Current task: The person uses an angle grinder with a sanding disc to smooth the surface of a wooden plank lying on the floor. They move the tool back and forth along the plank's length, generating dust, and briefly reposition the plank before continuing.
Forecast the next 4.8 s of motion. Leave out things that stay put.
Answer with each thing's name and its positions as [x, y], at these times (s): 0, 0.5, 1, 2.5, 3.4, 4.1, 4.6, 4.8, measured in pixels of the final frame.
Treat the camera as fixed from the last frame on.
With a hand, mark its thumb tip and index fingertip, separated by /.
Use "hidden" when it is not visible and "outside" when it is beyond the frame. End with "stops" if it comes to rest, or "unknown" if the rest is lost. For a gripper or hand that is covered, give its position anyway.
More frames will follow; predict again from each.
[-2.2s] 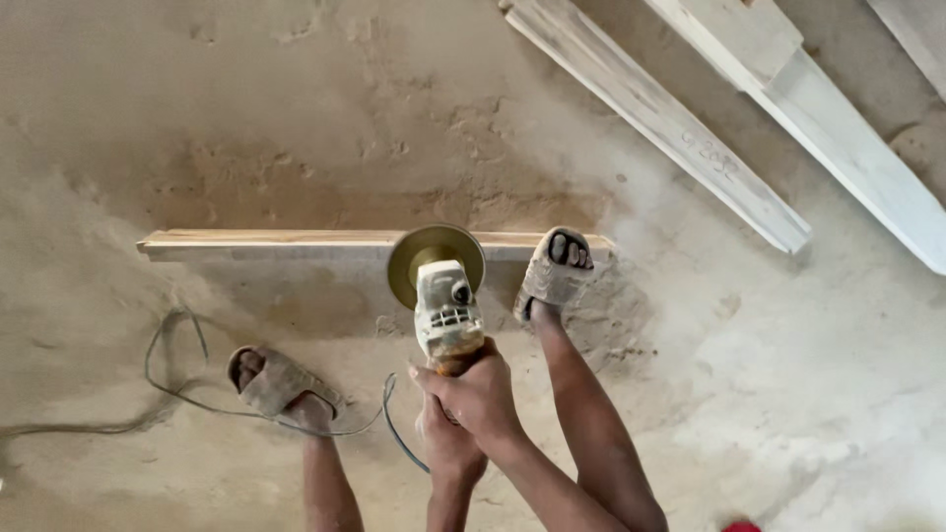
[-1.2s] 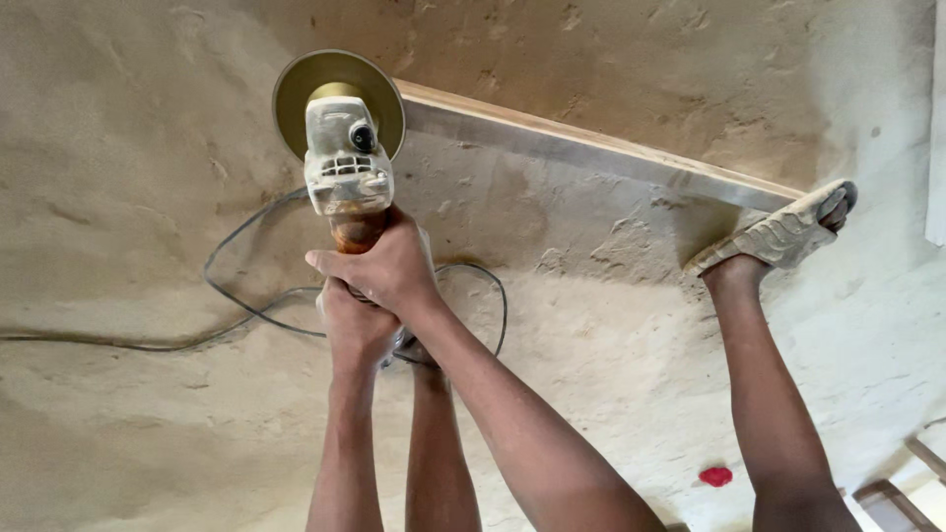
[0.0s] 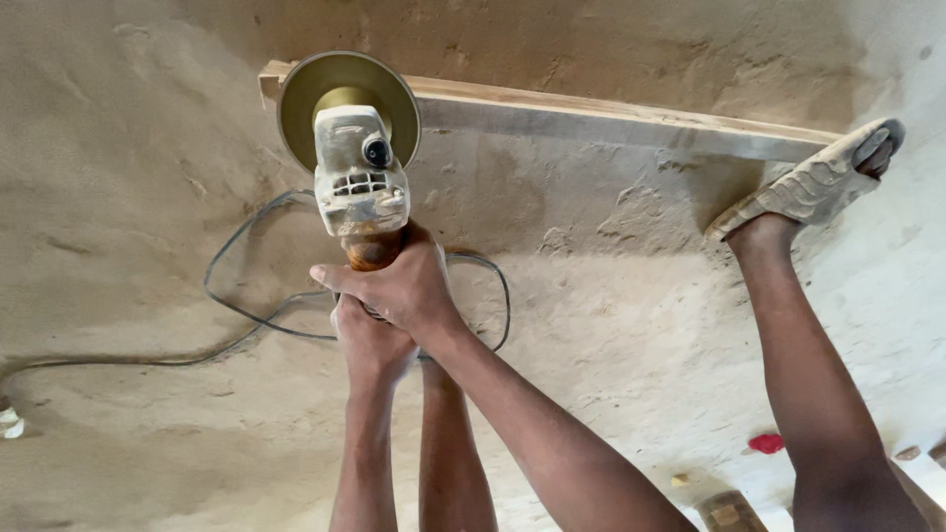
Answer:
white angle grinder with sanding disc: [361, 180] [364, 181] [313, 175] [670, 208] [406, 188] [555, 171] [401, 173] [572, 178]
left hand: [427, 293]/[390, 262] [425, 285]/[394, 264] [386, 276]/[362, 251] [647, 293]/[613, 241] [463, 281]/[442, 257] [550, 283]/[521, 247] [461, 262]/[430, 242] [580, 285]/[539, 236]
right hand: [322, 272]/[354, 241] [345, 265]/[355, 256] [303, 255]/[319, 208] [605, 252]/[613, 242] [387, 258]/[399, 225] [508, 244]/[515, 229] [389, 252]/[398, 223] [524, 244]/[532, 227]

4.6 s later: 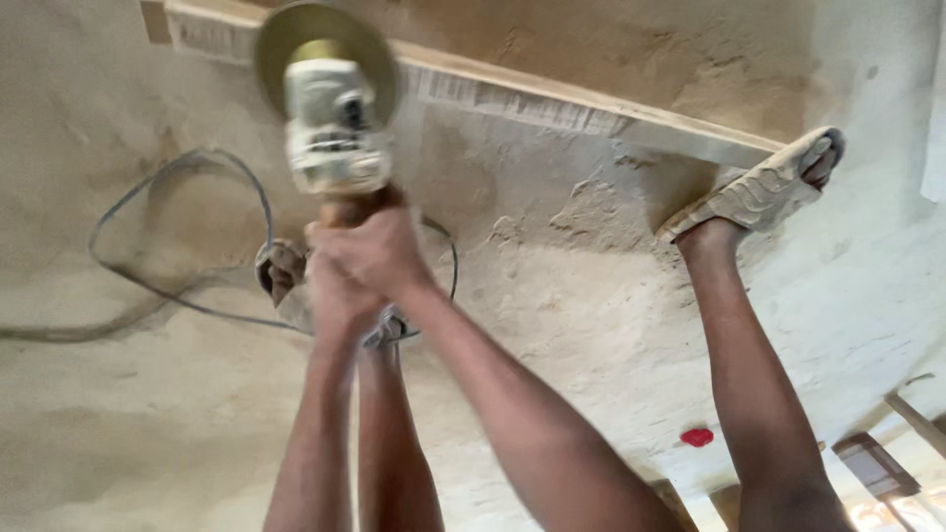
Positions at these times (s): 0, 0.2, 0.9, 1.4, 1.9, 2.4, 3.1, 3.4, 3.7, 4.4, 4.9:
white angle grinder with sanding disc: [336, 139] [525, 164] [316, 138] [579, 192] [464, 156] [391, 159] [431, 161] [236, 138] [324, 167] [337, 137] [423, 160]
left hand: [400, 245]/[367, 221] [525, 278]/[486, 223] [386, 239]/[368, 223] [579, 287]/[544, 234] [467, 270]/[450, 238] [431, 262]/[421, 239] [455, 275]/[435, 241] [333, 247]/[301, 221] [400, 262]/[374, 241] [385, 258]/[360, 227] [447, 280]/[414, 234]
right hand: [315, 227]/[330, 196] [469, 230]/[479, 213] [313, 230]/[334, 164] [527, 249]/[540, 227] [419, 236]/[429, 222] [363, 239]/[376, 215] [388, 243]/[398, 216] [240, 231]/[264, 169] [316, 243]/[333, 193] [301, 232]/[319, 208] [375, 235]/[387, 224]

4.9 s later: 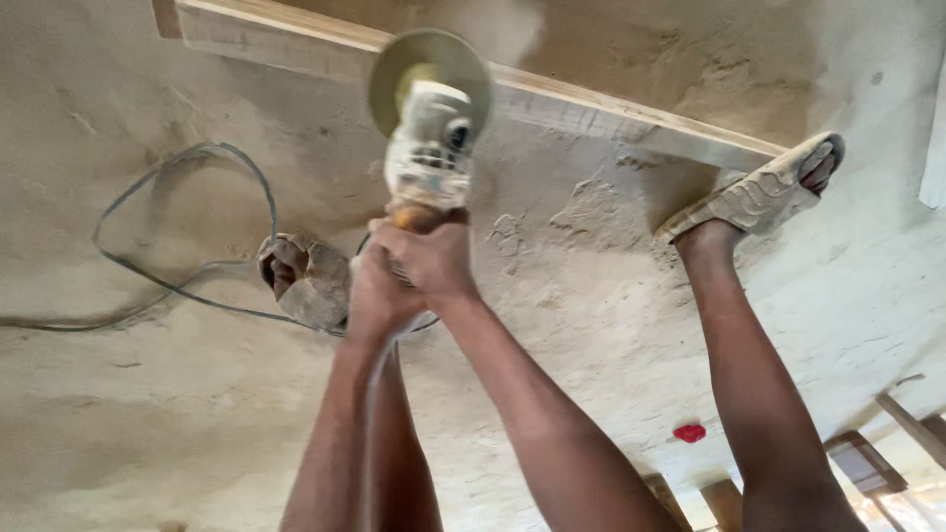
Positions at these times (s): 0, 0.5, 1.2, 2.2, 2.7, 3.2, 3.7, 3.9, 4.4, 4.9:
white angle grinder with sanding disc: [429, 155] [579, 171] [518, 181] [313, 128] [234, 125] [571, 193] [430, 146] [194, 136] [555, 217] [269, 136]
left hand: [451, 276]/[418, 229] [539, 278]/[519, 238] [517, 282]/[484, 227] [381, 250]/[364, 228] [346, 226]/[318, 203] [581, 290]/[548, 251] [462, 251]/[445, 237] [330, 237]/[304, 209] [559, 310]/[526, 255] [373, 238]/[336, 216]
right hand: [380, 229]/[391, 218] [511, 226]/[520, 217] [458, 233]/[470, 219] [292, 217]/[316, 173] [257, 225]/[286, 166] [520, 247]/[528, 234] [402, 235]/[420, 200] [228, 240]/[255, 177] [505, 271]/[519, 243] [293, 235]/[318, 166]

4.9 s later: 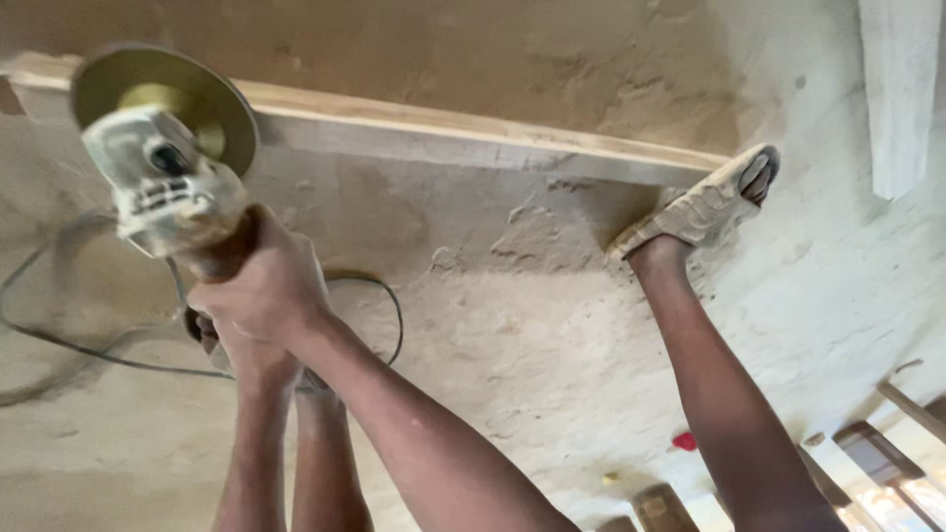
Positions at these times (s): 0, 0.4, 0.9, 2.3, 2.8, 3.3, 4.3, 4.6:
white angle grinder with sanding disc: [171, 189] [557, 217] [289, 202] [252, 184] [624, 227] [316, 190] [596, 228] [491, 224]
left hand: [302, 282]/[262, 262] [534, 319]/[504, 273] [382, 294]/[342, 266] [335, 290]/[315, 272] [603, 307]/[564, 253] [395, 290]/[375, 277] [568, 312]/[545, 283] [495, 313]/[469, 278]
right hand: [202, 289]/[227, 215] [496, 274]/[504, 258] [284, 291]/[304, 210] [233, 272]/[247, 222] [566, 273]/[573, 258] [304, 284]/[328, 213] [538, 276]/[547, 259] [446, 291]/[454, 266]

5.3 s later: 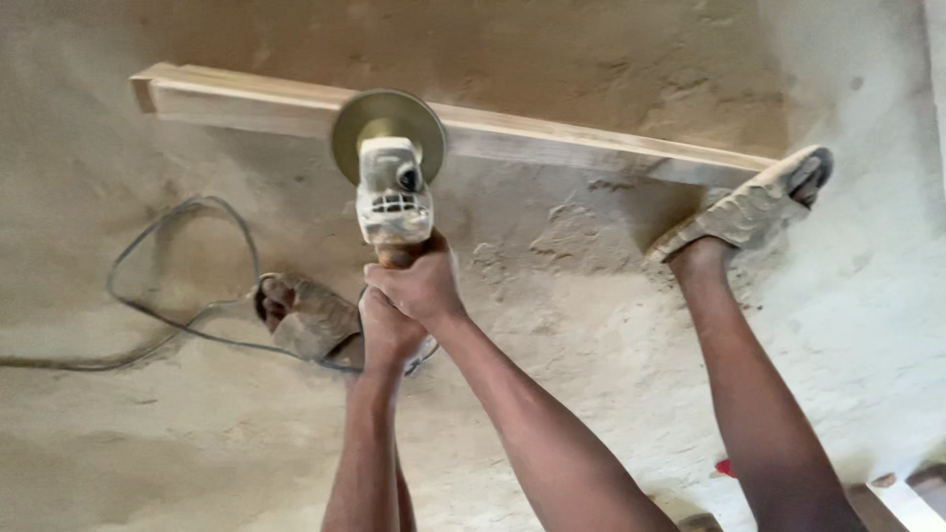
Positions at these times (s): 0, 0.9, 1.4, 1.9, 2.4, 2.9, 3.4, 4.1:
white angle grinder with sanding disc: [395, 201] [364, 191] [353, 185] [634, 217] [596, 250] [643, 239] [524, 233] [565, 214]
left hand: [440, 286]/[421, 269] [411, 286]/[396, 272] [402, 280]/[379, 263] [630, 303]/[595, 271] [594, 342]/[555, 300] [639, 313]/[614, 272] [551, 332]/[513, 296] [580, 300]/[563, 272]
right hand: [370, 262]/[381, 233] [339, 268]/[353, 252] [328, 253]/[340, 230] [592, 262]/[596, 254] [557, 308]/[561, 311] [587, 296]/[595, 272] [528, 301]/[539, 253] [559, 272]/[565, 232]

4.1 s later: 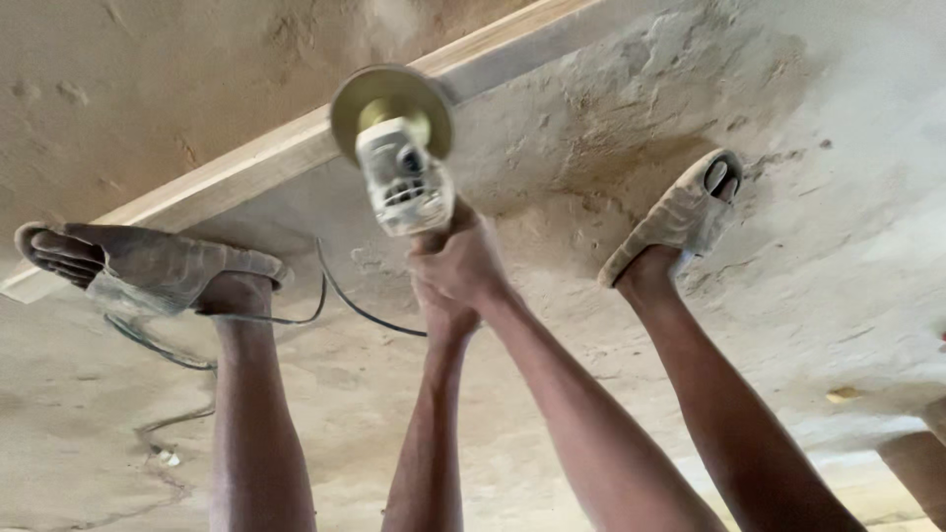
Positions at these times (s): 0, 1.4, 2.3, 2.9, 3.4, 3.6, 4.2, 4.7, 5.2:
white angle grinder with sanding disc: [404, 182] [461, 139] [311, 226] [506, 170] [737, 69] [612, 114] [426, 172] [666, 85] [492, 151]
left hand: [480, 259]/[455, 234] [528, 229]/[497, 205] [442, 279]/[411, 262] [575, 256]/[545, 237] [734, 208]/[679, 168] [639, 231]/[601, 203] [512, 259]/[491, 239] [717, 215]/[677, 196] [553, 252]/[538, 236]
right hand: [408, 253]/[409, 203] [468, 217]/[479, 152] [342, 289]/[350, 234] [515, 236]/[521, 183] [660, 161]/[672, 141] [568, 203]/[578, 169] [432, 242]/[445, 183] [631, 171]/[650, 135] [477, 232]/[487, 176]

